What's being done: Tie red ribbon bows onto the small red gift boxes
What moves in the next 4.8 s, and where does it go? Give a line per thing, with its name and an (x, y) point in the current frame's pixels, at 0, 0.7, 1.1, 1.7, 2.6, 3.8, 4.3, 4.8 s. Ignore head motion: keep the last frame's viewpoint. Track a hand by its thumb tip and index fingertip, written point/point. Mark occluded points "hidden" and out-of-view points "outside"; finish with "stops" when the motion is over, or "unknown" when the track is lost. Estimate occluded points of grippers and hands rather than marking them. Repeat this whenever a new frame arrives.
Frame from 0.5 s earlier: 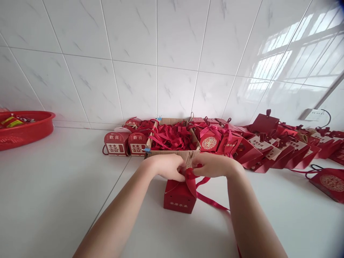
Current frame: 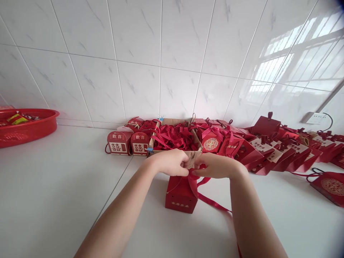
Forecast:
red satin ribbon: (210, 201) (208, 201) (208, 201) (215, 169) (204, 194) (204, 196) (197, 183) (190, 178)
left hand: (184, 175)/(182, 173) (186, 165)/(183, 168) (181, 181)/(170, 172) (187, 186)/(173, 175) (171, 175)/(163, 178) (166, 171)/(166, 172) (166, 127)/(166, 131) (157, 119)/(152, 126)
right hand: (195, 175)/(200, 177) (191, 167)/(190, 169) (194, 159)/(192, 163) (332, 129)/(312, 128) (181, 169)/(188, 173) (176, 169)/(177, 174) (207, 176)/(203, 172) (198, 187)/(200, 184)

